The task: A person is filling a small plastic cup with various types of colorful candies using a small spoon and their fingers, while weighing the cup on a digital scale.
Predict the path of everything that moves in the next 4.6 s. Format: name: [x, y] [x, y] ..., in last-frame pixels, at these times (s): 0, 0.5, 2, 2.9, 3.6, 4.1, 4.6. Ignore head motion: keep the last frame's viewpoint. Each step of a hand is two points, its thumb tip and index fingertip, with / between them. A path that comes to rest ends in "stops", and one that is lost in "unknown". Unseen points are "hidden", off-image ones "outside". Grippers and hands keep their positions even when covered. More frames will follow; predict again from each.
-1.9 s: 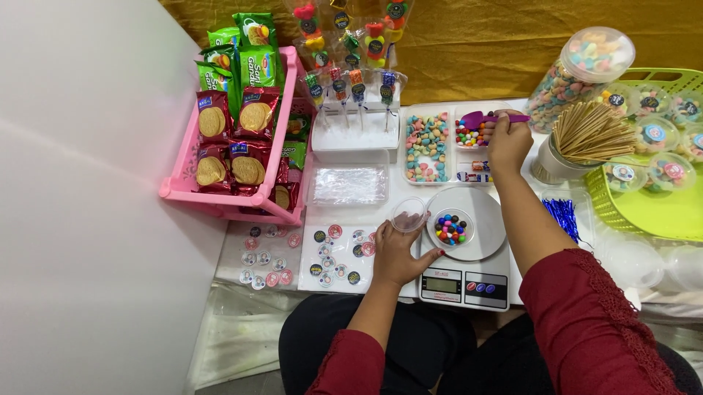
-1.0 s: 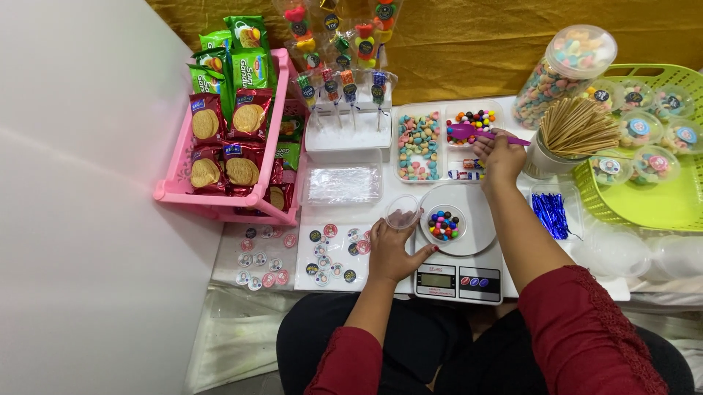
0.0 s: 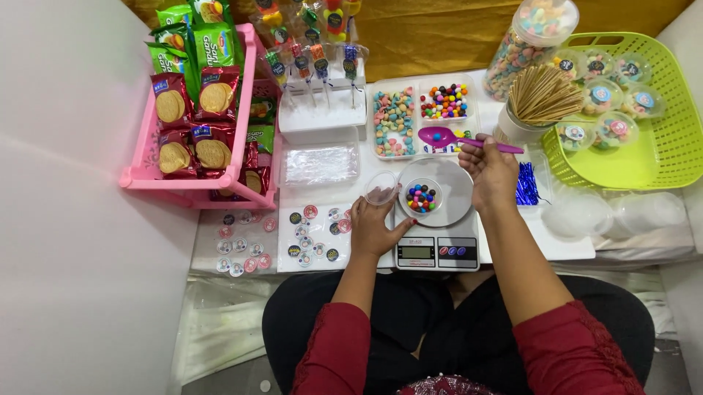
purple plastic spoon: [466, 142] [463, 193] [472, 86] [480, 109] [475, 103] [475, 107] [469, 108]
right hand: [490, 140]/[479, 137] [482, 185]/[470, 188] [473, 88]/[470, 86] [487, 109]/[481, 105] [483, 102]/[480, 100] [485, 107]/[480, 103] [487, 111]/[482, 105]

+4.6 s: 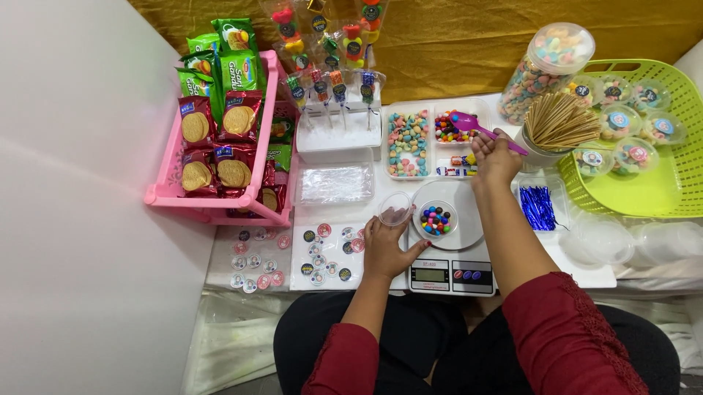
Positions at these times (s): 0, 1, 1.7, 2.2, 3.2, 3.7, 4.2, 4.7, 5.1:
purple plastic spoon: [483, 132] [482, 226] [464, 234] [500, 152] [471, 118] [468, 117] [468, 131] [487, 139] [492, 192]
right hand: [501, 135]/[496, 130] [498, 226]/[486, 226] [478, 230]/[465, 234] [510, 152]/[500, 150] [476, 114]/[470, 115] [476, 113]/[468, 114] [481, 130]/[474, 125] [506, 141]/[498, 137] [516, 192]/[506, 187]

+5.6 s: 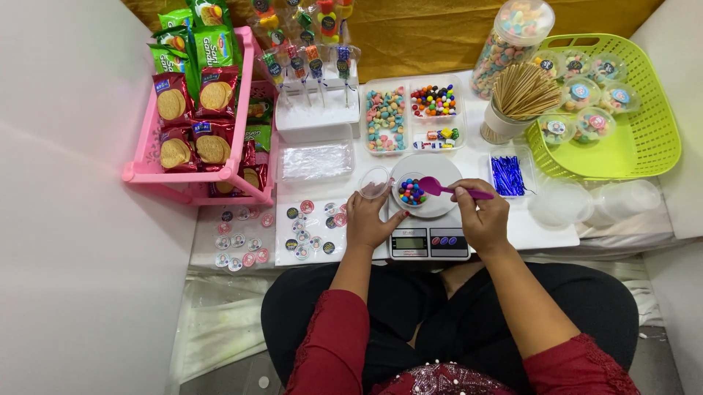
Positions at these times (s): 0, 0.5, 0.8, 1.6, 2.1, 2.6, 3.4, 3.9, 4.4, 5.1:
purple plastic spoon: [453, 191] [472, 105] [460, 97] [433, 91] [436, 96] [444, 98] [463, 131] [454, 164] [464, 118] [436, 83]
right hand: [457, 185]/[449, 189] [477, 100]/[471, 100] [463, 92]/[456, 97] [437, 88]/[431, 89] [439, 91]/[436, 93] [452, 93]/[444, 94] [483, 125]/[475, 125] [456, 152]/[448, 159] [471, 110]/[462, 113] [440, 80]/[435, 79]

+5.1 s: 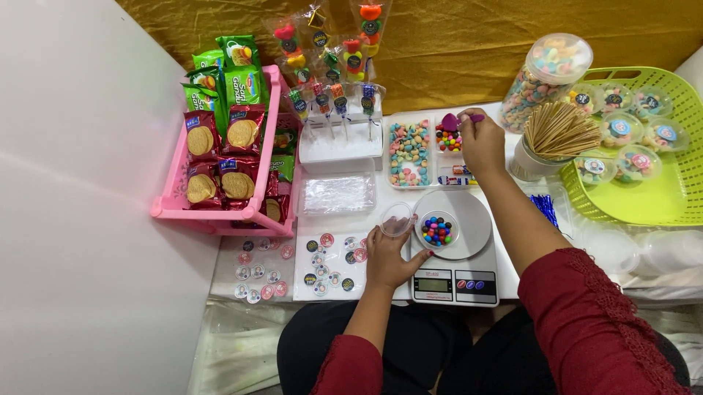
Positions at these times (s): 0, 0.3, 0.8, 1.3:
purple plastic spoon: [461, 121] [468, 123] [468, 127] [474, 132]
right hand: [466, 118]/[461, 117] [472, 118]/[469, 121] [472, 125]/[464, 124] [487, 129]/[480, 125]

